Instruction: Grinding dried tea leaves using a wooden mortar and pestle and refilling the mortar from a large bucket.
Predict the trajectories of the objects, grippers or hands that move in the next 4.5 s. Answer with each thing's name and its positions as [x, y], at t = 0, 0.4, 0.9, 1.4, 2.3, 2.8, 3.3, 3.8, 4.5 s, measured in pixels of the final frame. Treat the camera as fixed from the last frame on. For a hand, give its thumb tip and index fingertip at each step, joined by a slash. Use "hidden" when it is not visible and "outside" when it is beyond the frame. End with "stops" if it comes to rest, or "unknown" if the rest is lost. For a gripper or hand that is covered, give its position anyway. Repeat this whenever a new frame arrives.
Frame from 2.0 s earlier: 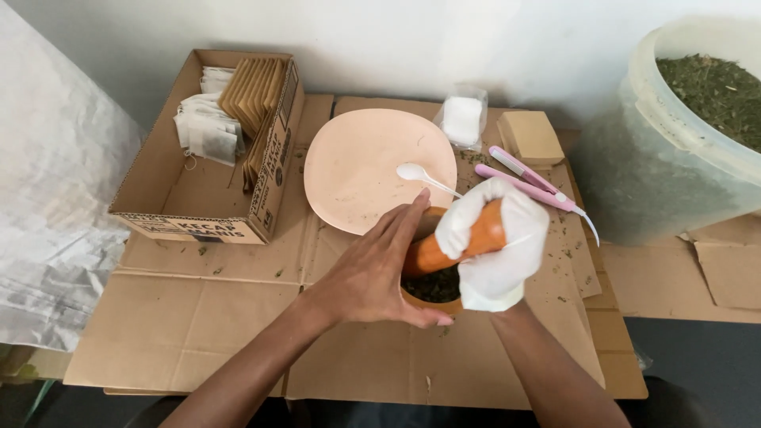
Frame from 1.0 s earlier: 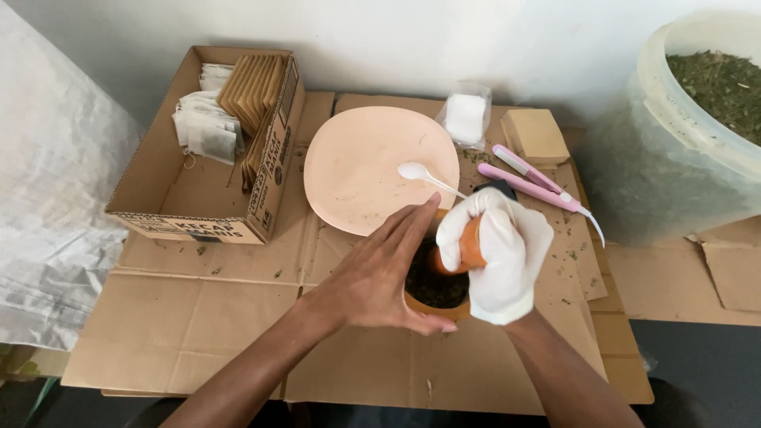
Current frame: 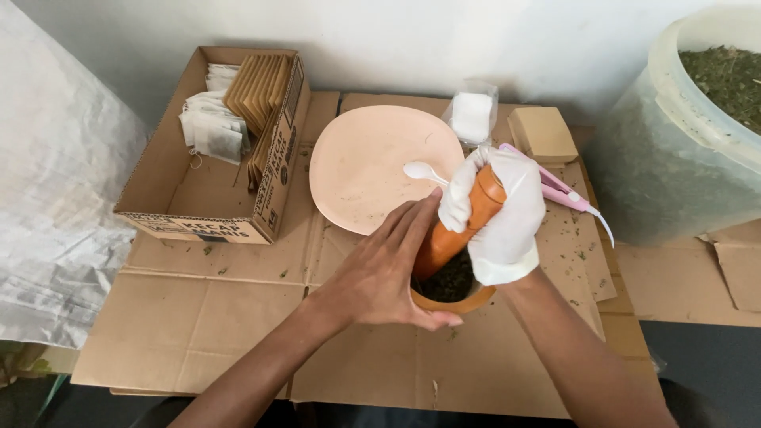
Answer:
orange-brown wooden pestle: [459, 224] [444, 240] [530, 242] [461, 228] [468, 226] [457, 238] [463, 218] [479, 228] [452, 221]
left hand: [457, 326]/[435, 191] [459, 339]/[444, 207] [455, 335]/[443, 193] [447, 332]/[432, 190] stops
right hand: [481, 170]/[465, 213] [427, 187]/[428, 241] [548, 223]/[549, 221] [488, 150]/[477, 176] [516, 179]/[489, 212] [483, 162]/[481, 218] [467, 158]/[466, 207] [517, 150]/[504, 178] [471, 134]/[458, 187]

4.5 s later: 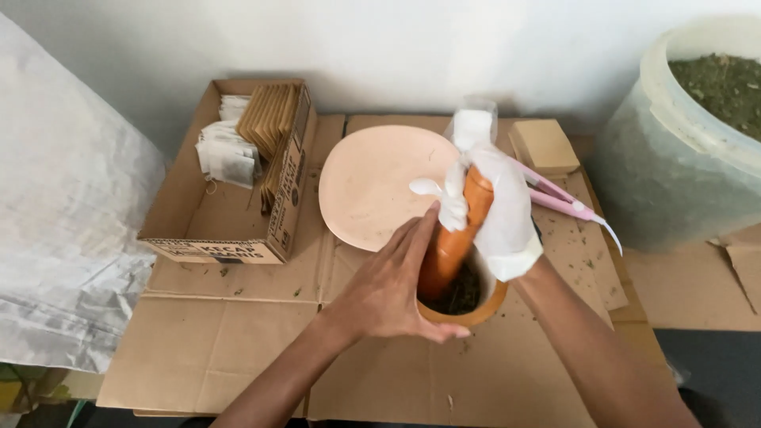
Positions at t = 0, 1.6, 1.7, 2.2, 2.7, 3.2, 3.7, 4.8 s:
orange-brown wooden pestle: [455, 234] [469, 242] [464, 240] [442, 239] [446, 249] [479, 232] [452, 229] [468, 224]
right hand: [469, 152]/[459, 202] [518, 188]/[539, 198] [499, 197]/[502, 212] [402, 180]/[418, 239] [447, 193]/[431, 240] [543, 182]/[496, 211] [439, 166]/[449, 218] [504, 159]/[479, 190]

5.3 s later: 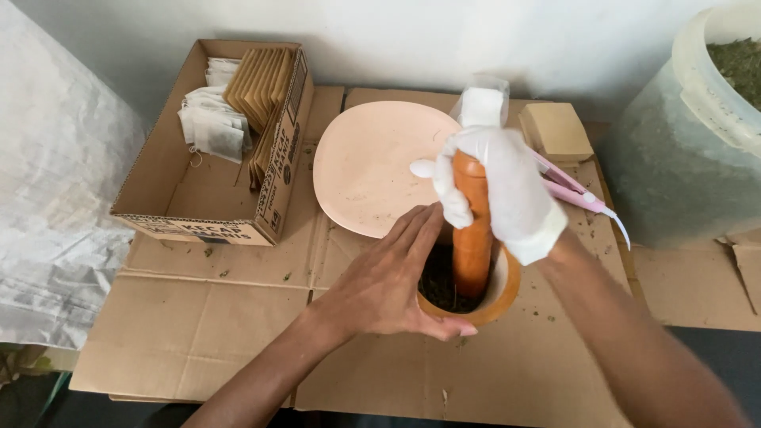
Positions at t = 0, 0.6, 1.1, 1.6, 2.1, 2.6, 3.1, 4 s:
orange-brown wooden pestle: [472, 224] [486, 233] [464, 235] [481, 237] [474, 234] [492, 242] [523, 237] [471, 252]
left hand: [469, 340]/[444, 198] [467, 338]/[445, 198] [467, 338]/[446, 197] [469, 340]/[445, 196] [468, 341]/[447, 196] [467, 338]/[445, 193] [467, 336]/[445, 192] [467, 340]/[431, 184]
right hand: [461, 131]/[455, 181] [507, 177]/[480, 214] [476, 181]/[463, 236] [460, 174]/[460, 231] [500, 159]/[477, 211] [540, 207]/[519, 213] [524, 233]/[519, 211] [466, 196]/[454, 249]

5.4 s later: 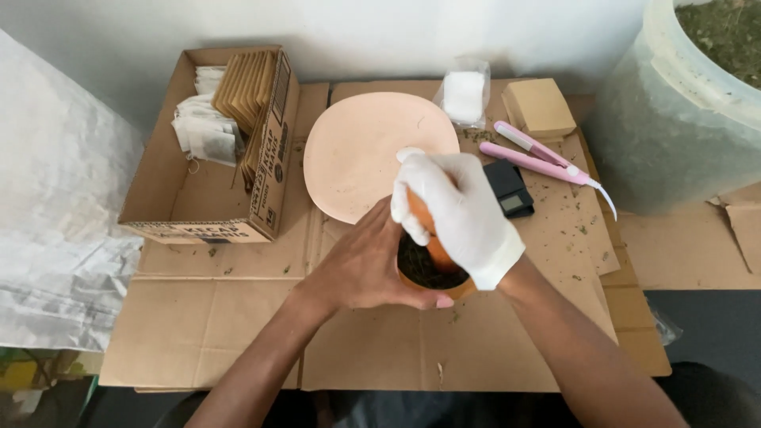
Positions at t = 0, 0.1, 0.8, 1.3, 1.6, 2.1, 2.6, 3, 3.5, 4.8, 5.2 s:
orange-brown wooden pestle: [433, 224] [445, 213] [437, 222] [451, 204] [435, 217] [434, 213] [430, 213] [444, 227] [446, 218] [464, 211] [456, 210]
left hand: [449, 305]/[436, 194] [447, 306]/[426, 183] [447, 310]/[427, 186] [449, 310]/[422, 183] [451, 312]/[416, 189] [453, 317]/[420, 189] [452, 317]/[423, 185] [452, 320]/[422, 181] [449, 318]/[424, 183] [450, 310]/[424, 182] [447, 310]/[424, 182]
right hand: [402, 170]/[411, 223] [416, 135]/[420, 200] [459, 169]/[439, 207] [473, 130]/[451, 182] [389, 146]/[411, 213] [432, 154]/[424, 200] [432, 128]/[431, 185] [427, 160]/[430, 232] [491, 184]/[461, 222] [518, 138]/[488, 171] [504, 136]/[472, 172]

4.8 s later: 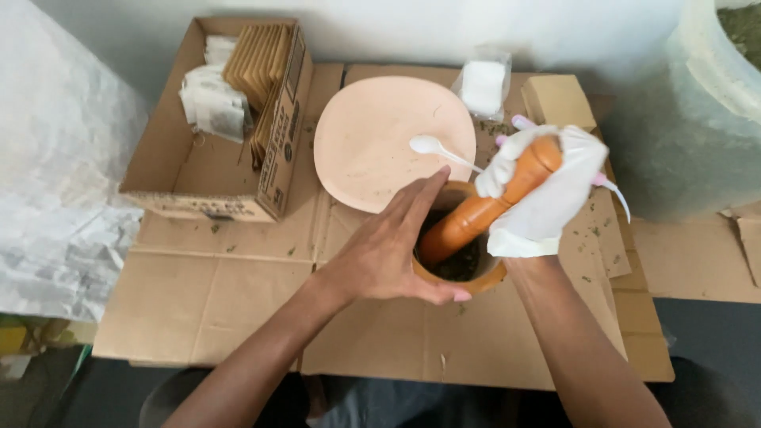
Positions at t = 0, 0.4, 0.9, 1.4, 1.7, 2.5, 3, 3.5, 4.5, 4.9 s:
orange-brown wooden pestle: [489, 202] [484, 200] [445, 207] [503, 211] [488, 200] [471, 210] [472, 187] [458, 204] [462, 202] [511, 212]
left hand: [464, 303]/[446, 169] [461, 303]/[446, 169] [464, 303]/[453, 190] [463, 303]/[446, 169] [464, 303]/[446, 167] [463, 300]/[443, 165] [465, 300]/[445, 168] [467, 300]/[450, 183] [464, 301]/[445, 170] [464, 300]/[445, 165]
right hand: [555, 129]/[519, 162] [544, 125]/[506, 161] [421, 169]/[425, 228] [566, 160]/[514, 195] [518, 119]/[509, 159] [491, 127]/[476, 184] [500, 129]/[480, 169] [433, 128]/[442, 187] [475, 152]/[447, 197] [584, 157]/[532, 201]

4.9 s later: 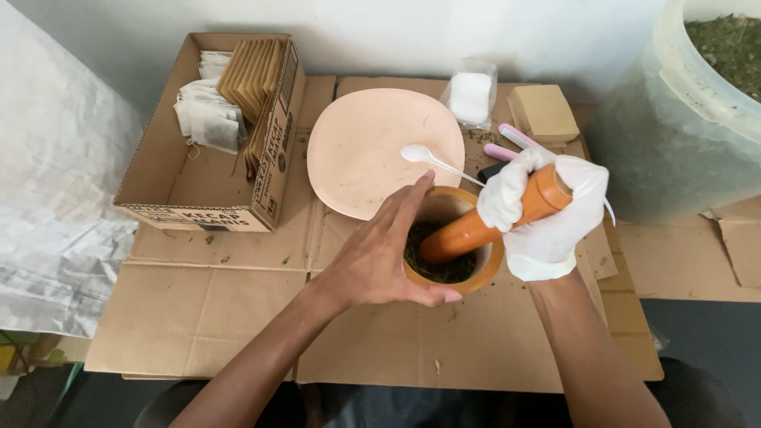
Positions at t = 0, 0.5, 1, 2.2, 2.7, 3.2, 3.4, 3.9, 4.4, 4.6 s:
orange-brown wooden pestle: [495, 216] [505, 190] [510, 196] [458, 209] [452, 199] [490, 196] [475, 204] [471, 203] [480, 210] [477, 221]
right hand: [560, 163]/[514, 206] [511, 131]/[483, 175] [523, 128]/[489, 184] [470, 170]/[445, 200] [478, 149]/[453, 178] [572, 113]/[519, 158] [522, 135]/[505, 161] [500, 132]/[485, 160] [529, 125]/[511, 169] [502, 157]/[504, 194]

